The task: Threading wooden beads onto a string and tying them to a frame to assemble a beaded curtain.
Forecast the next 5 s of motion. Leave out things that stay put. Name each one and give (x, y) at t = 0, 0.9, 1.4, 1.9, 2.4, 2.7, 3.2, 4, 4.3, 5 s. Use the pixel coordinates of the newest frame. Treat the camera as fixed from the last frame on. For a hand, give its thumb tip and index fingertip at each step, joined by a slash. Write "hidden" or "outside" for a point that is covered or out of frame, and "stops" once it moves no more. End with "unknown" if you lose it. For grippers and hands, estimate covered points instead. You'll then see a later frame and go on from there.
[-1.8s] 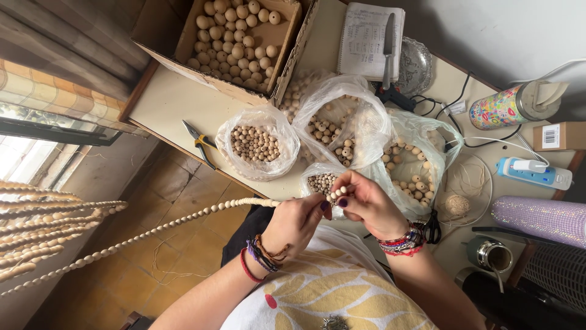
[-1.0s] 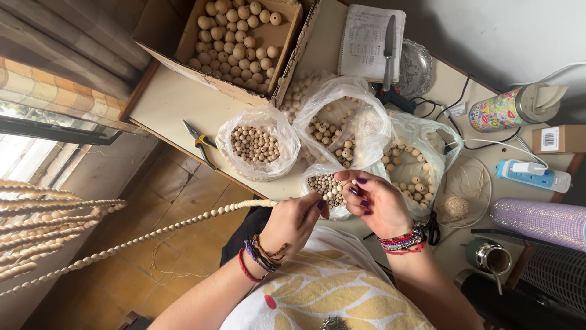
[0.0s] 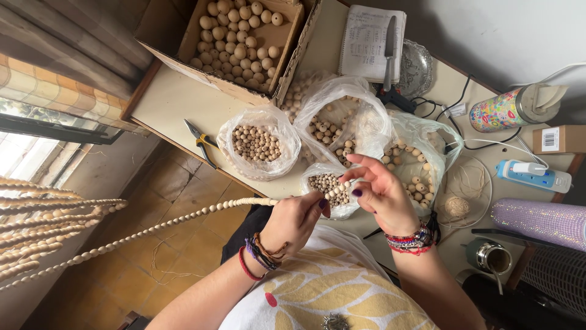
string of wooden beads: (156, 228) (156, 234) (149, 241) (149, 237) (155, 228) (156, 230) (155, 234) (154, 230) (154, 236) (155, 238)
long thin needle: (348, 184) (343, 183) (350, 181) (340, 178) (350, 182) (351, 185) (339, 193) hidden hidden (335, 194)
left hand: (323, 205)/(325, 211) (319, 192)/(335, 180) (317, 213)/(321, 207) (316, 192)/(320, 201) (319, 200)/(323, 204) (320, 201)/(324, 203) (325, 202)/(329, 204) (323, 201)/(329, 206) (323, 203)/(329, 207) (325, 200)/(332, 203)
right hand: (352, 187)/(348, 159) (342, 186)/(341, 184) (357, 181)/(352, 183) (360, 184)/(347, 166) (362, 175)/(355, 177) (361, 178)/(359, 177) (347, 191)/(348, 187) (371, 175)/(362, 157) (369, 178)/(362, 157) (348, 195)/(342, 174)

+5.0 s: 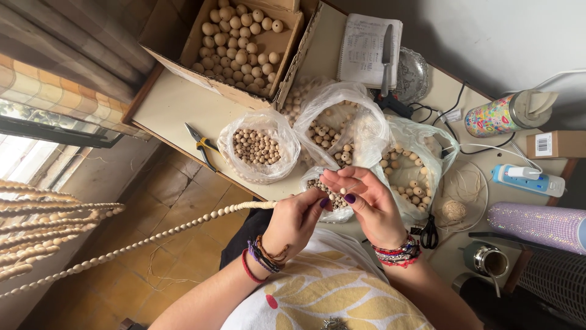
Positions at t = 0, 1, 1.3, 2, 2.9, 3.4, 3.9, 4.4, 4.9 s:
string of wooden beads: (156, 237) (202, 231) (279, 204) (302, 200) (45, 163) outside outside (11, 232) (17, 244)
black-handled scissors: (428, 231) (428, 231) (428, 231) (412, 228) (244, 138) (224, 120) (89, 93) stops
long thin needle: (333, 194) (375, 196) (416, 219) (421, 218) (232, 155) (143, 129) (123, 126) (145, 96) (158, 59)
left hand: (324, 200)/(331, 204) (349, 205)/(349, 215) (391, 212)/(390, 227) (399, 216)/(396, 227) (206, 173)/(209, 188) (131, 149)/(145, 161) (123, 135)/(135, 150) (126, 145)/(147, 140) (139, 154)/(145, 174)
right hand: (346, 195)/(341, 175) (375, 194)/(367, 193) (415, 218)/(415, 202) (435, 215)/(438, 213) (244, 151)/(253, 121) (228, 125)/(228, 112) (133, 120)/(128, 129) (148, 101)/(141, 111) (166, 71)/(157, 78)

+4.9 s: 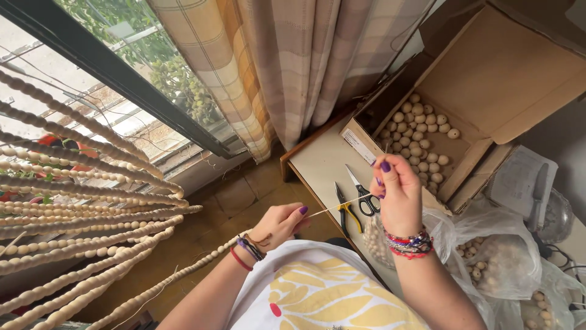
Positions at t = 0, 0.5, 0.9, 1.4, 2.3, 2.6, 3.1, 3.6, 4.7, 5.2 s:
string of wooden beads: (197, 266) (189, 254) (193, 250) (192, 272) (187, 266) (193, 264) (200, 252) (208, 236) (147, 268) (82, 326)
long thin needle: (385, 151) (374, 164) (369, 162) (396, 164) (396, 168) (394, 170) (373, 183) (345, 178) (313, 184) (313, 184)
left hand: (306, 210)/(302, 228) (299, 181)/(305, 179) (332, 193)/(325, 211) (315, 195)/(320, 212) (302, 188)/(320, 170) (336, 218)/(341, 194) (324, 200)/(326, 202) (313, 182)/(316, 198) (286, 218)/(291, 229) outside
right hand: (386, 162)/(377, 166) (381, 166)/(371, 170) (374, 167)/(368, 170) (386, 174)/(384, 171) (388, 177)/(385, 175) (386, 175)/(382, 176) (376, 184)/(365, 187) (359, 179)/(350, 176) (308, 222)/(300, 224) outside

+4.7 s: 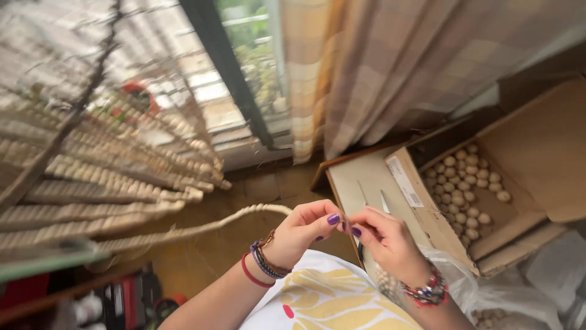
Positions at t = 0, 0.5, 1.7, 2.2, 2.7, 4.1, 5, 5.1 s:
string of wooden beads: (206, 228) (151, 259) (137, 293) (101, 310) outside outside (6, 312) (12, 307)
left hand: (337, 217)/(339, 229) (254, 305)/(261, 312) outside outside outside (57, 294)/(90, 302) (50, 323)/(68, 298) (58, 315)/(84, 290)
right hand: (354, 227)/(344, 228) (274, 321)/outside (223, 281)/(223, 275) outside outside (76, 290)/(77, 283) (78, 295)/(86, 290) (73, 296)/(84, 292)

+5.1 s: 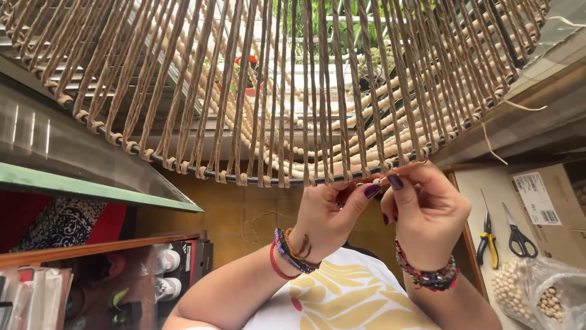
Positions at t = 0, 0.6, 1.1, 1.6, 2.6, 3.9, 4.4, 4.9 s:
string of wooden beads: (307, 174) (294, 197) (306, 172) (298, 174) (300, 175) (291, 181) (296, 182) (288, 187)
left hand: (370, 188)/(381, 177) (374, 184)/(375, 179) (370, 185)/(369, 182) (365, 189)/(367, 180) (358, 191)/(362, 177) (364, 192)/(366, 187) (359, 199)/(360, 188) (360, 200)/(361, 189)
right hand: (398, 174)/(393, 176) (385, 180)/(386, 176) (390, 172)/(389, 170) (379, 175)/(381, 171) (369, 172)/(371, 170) (369, 189)/(372, 177) (367, 193)/(375, 180) (365, 187)/(374, 180)

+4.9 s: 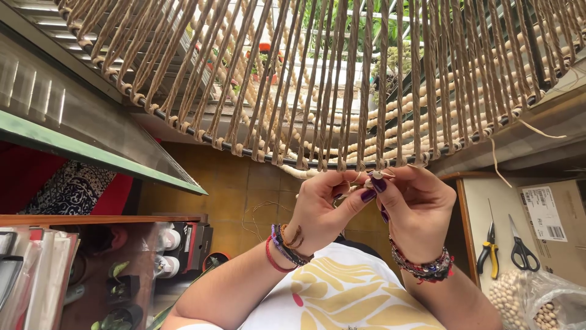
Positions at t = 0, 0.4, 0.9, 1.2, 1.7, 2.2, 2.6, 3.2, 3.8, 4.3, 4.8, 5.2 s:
string of wooden beads: (298, 173) (298, 168) (288, 196) (296, 177) (303, 167) (288, 198) (291, 180) (297, 165) (295, 165) (298, 167) (299, 166) (290, 189)
left hand: (370, 193)/(371, 182) (364, 185)/(360, 183) (358, 179)/(358, 171) (360, 183)/(362, 176) (358, 185)/(363, 179) (361, 180)/(365, 175) (358, 184)/(360, 176) (358, 188)/(362, 175) (361, 189)/(365, 174) (360, 188)/(364, 175) (367, 187)/(374, 182) (366, 191)/(369, 177)
right hand: (375, 181)/(385, 174) (375, 183)/(385, 177) (369, 188)/(372, 185) (379, 183)/(380, 173) (372, 176)/(374, 172) (368, 170)/(368, 172) (370, 174)/(373, 164) (365, 177)/(373, 167) (371, 176)/(375, 168) (373, 183)/(382, 168) (394, 186)/(395, 170) (379, 181)/(384, 174)

